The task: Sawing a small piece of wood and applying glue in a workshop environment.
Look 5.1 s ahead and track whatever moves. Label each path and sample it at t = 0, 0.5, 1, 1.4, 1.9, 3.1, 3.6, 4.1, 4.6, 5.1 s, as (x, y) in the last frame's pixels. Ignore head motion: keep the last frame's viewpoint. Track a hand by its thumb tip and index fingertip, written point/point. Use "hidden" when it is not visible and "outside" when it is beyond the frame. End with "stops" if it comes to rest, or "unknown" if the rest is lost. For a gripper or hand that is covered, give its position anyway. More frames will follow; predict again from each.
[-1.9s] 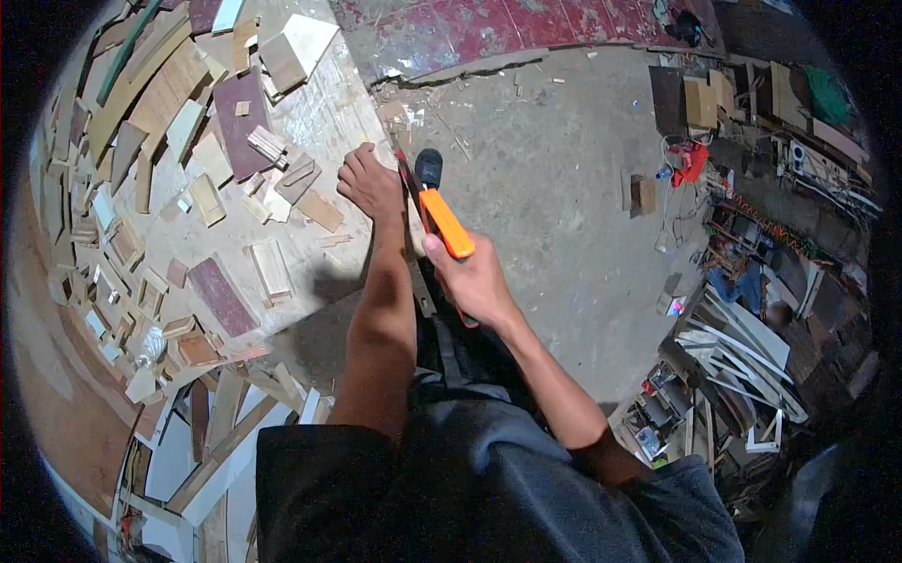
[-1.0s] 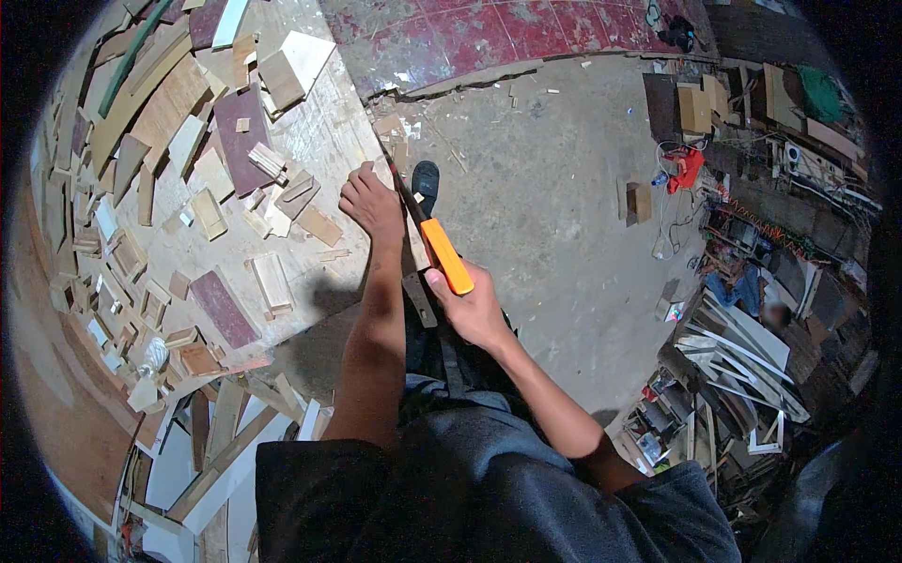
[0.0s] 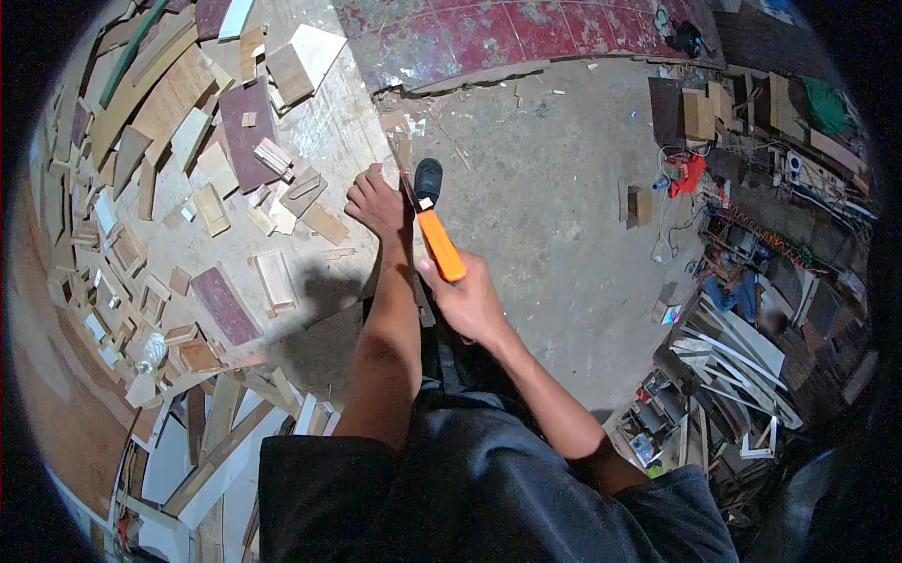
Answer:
orange-handled hand saw: (430, 229) (431, 224) (447, 238) (465, 189) (427, 190) (432, 211) (435, 222) (440, 205) (417, 173) (417, 159)
small thin wood strip: (423, 203) (421, 203) (420, 207) (418, 210) (416, 210) (431, 241) (434, 254) (439, 238) (397, 189) (391, 183)
left hand: (383, 180)/(375, 166) (381, 183)/(372, 167) (380, 191)/(375, 170) (379, 188)/(375, 169) (376, 181)/(370, 169) (428, 248)/(427, 244) (431, 259)/(422, 262) (439, 243)/(431, 241) (394, 194)/(387, 193) (399, 180)/(383, 187)
right hand: (422, 260)/(430, 267) (429, 257)/(440, 267) (445, 268)/(452, 282) (445, 211)/(450, 210) (418, 212)/(427, 213) (436, 242)/(444, 227) (452, 255)/(455, 234) (456, 239)/(457, 216) (408, 193)/(414, 194) (404, 179)/(412, 182)

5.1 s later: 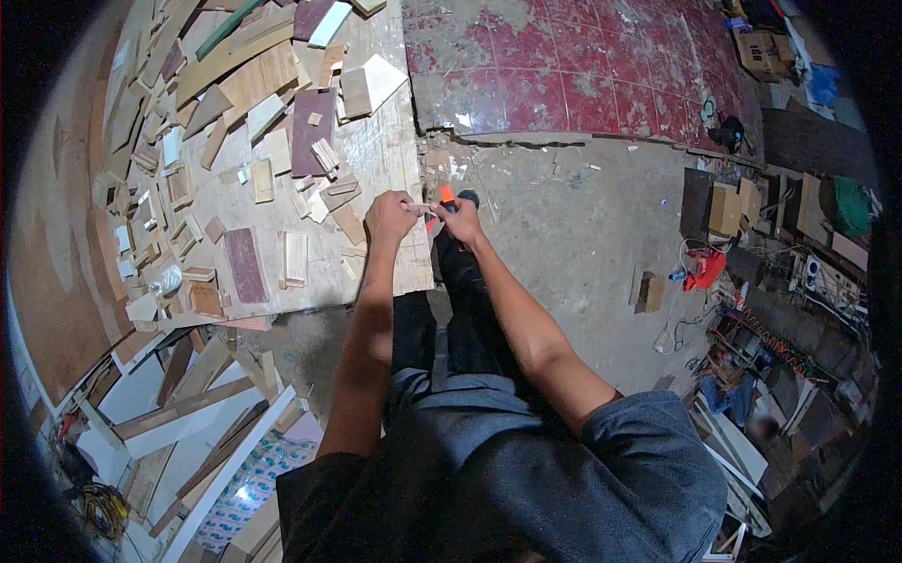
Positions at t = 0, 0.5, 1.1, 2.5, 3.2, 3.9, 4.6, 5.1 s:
left hand: (424, 207)/(410, 209) (388, 168)/(381, 174) (396, 176)/(391, 174) (394, 179)/(390, 174) (398, 177)/(393, 172) (396, 175)/(385, 168) (375, 172)/(372, 170) (395, 172)/(387, 168)
right hand: (430, 208)/(437, 213) (428, 205)/(435, 213) (429, 204)/(437, 212) (431, 208)/(435, 210) (450, 197)/(447, 207) (435, 208)/(440, 214) stops

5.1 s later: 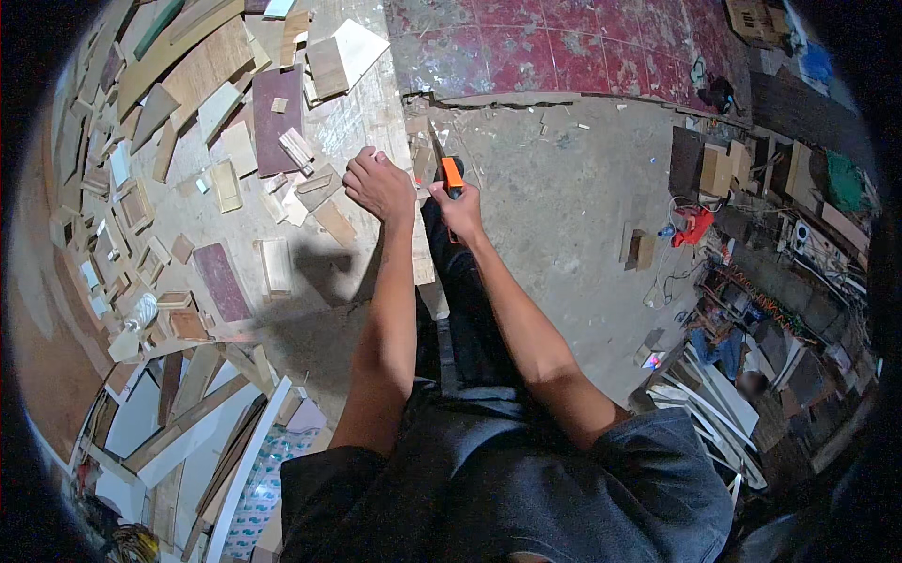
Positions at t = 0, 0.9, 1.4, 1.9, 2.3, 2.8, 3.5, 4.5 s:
orange-handled hand saw: (448, 169) (445, 170) (444, 170) (444, 172) (447, 186) (451, 188) (447, 188) (464, 213)
small thin wood strip: (421, 193) (423, 193) (423, 194) (421, 196) (428, 211) stops
left hand: (380, 155)/(371, 150) (386, 153)/(375, 147) (384, 157)/(373, 151) (382, 160)/(373, 153) (395, 174)/(383, 164) stops
right hand: (432, 184)/(435, 189) (432, 187)/(435, 190) (431, 186)/(432, 187) (430, 188)/(434, 189) (437, 203)/(439, 210) (437, 204)/(439, 207) (434, 205)/(439, 212) (456, 242)/(457, 245)

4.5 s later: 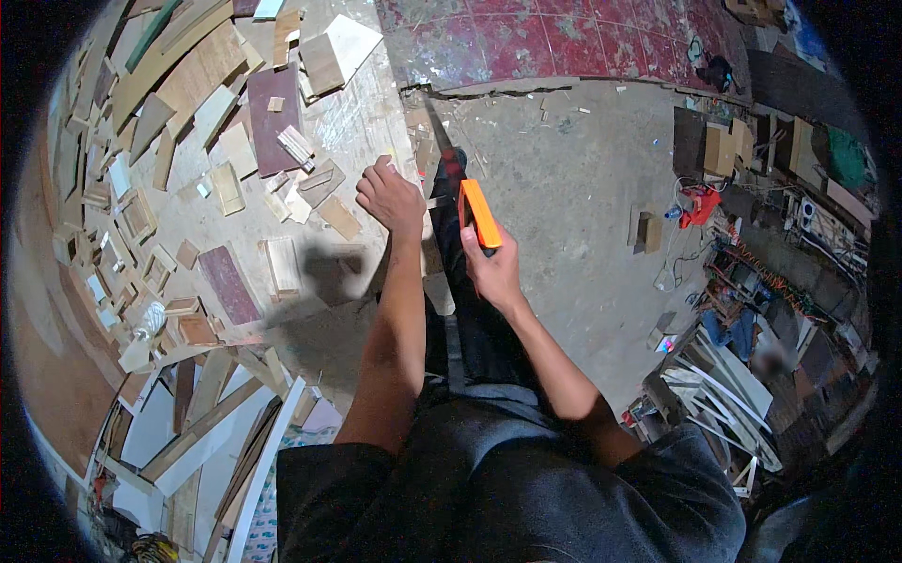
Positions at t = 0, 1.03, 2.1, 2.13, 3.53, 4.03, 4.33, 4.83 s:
orange-handled hand saw: (469, 201) (451, 230) (439, 221) (442, 221) (434, 223) (453, 225) (452, 220) (450, 217)
right hand: (463, 231)/(464, 234) (443, 265)/(449, 267) (423, 247)/(433, 247) (429, 244)/(440, 251) (420, 264)/(441, 273) (458, 269)/(469, 273) (459, 267)/(466, 269) (458, 263)/(471, 264)

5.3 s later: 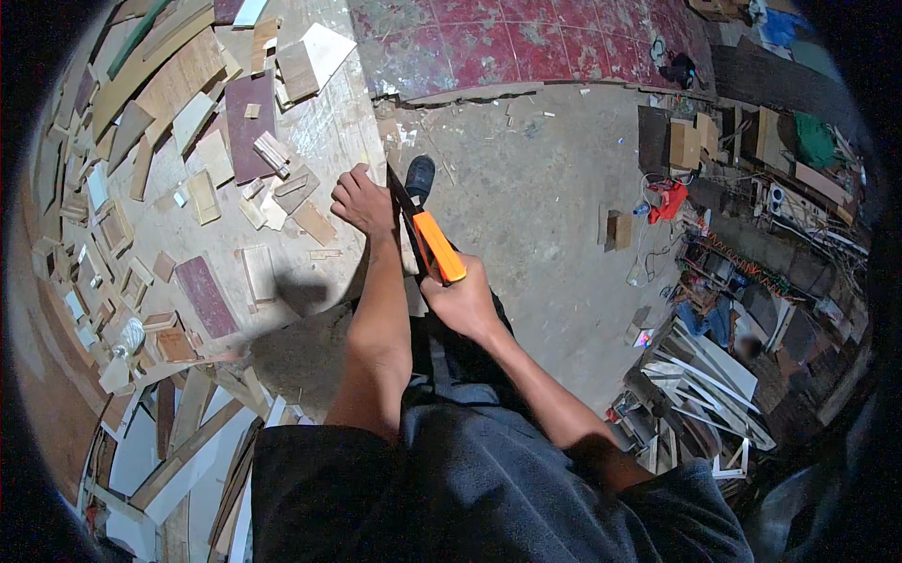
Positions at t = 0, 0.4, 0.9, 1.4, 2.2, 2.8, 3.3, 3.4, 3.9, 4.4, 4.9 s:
orange-handled hand saw: (424, 232) (434, 234) (451, 222) (419, 225) (430, 229) (419, 211) (417, 213) (414, 204) (426, 236) (425, 239) (421, 229)
right hand: (432, 280)/(438, 282) (444, 274)/(451, 277) (449, 269)/(463, 280) (423, 267)/(431, 270) (433, 273)/(440, 276) (420, 244)/(428, 249) (415, 252)/(419, 255) (413, 243)/(418, 245) (422, 264)/(429, 272) (423, 278)/(433, 288) (423, 267)/(428, 271)

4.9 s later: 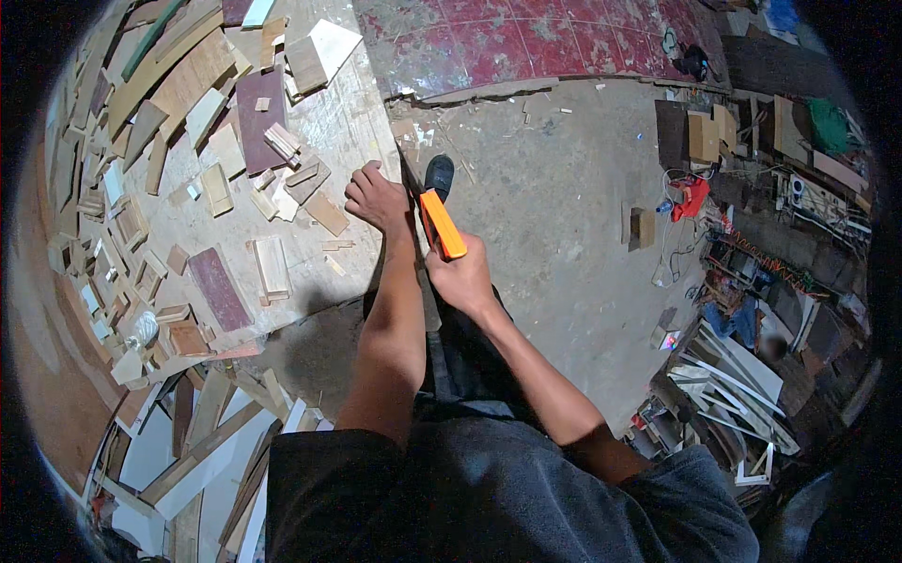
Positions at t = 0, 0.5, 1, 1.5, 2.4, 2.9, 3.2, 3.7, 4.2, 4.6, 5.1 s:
orange-handled hand saw: (431, 213) (424, 204) (445, 215) (432, 214) (432, 201) (432, 187) (444, 193) (414, 197) (445, 184) (466, 155) (439, 184)
small thin wood strip: hidden hidden hidden hidden hidden hidden hidden hidden hidden (426, 202) (417, 220)
left hand: (382, 180)/(375, 165) (390, 179)/(383, 165) (386, 180)/(380, 166) (385, 182)/(378, 169) (387, 181)/(379, 169) (392, 175)/(382, 169) (385, 186)/(380, 171) (394, 175)/(380, 171) (385, 183)/(380, 170) (387, 186)/(381, 170) (376, 199)/(377, 195)
right hand: (435, 251)/(440, 256) (428, 241)/(432, 241) (443, 256)/(459, 264) (438, 253)/(441, 252) (436, 235)/(441, 237) (434, 220)/(436, 219) (447, 225)/(448, 225) (415, 235)/(420, 236) (446, 210)/(448, 210) (444, 180)/(455, 178) (432, 213)/(438, 207)

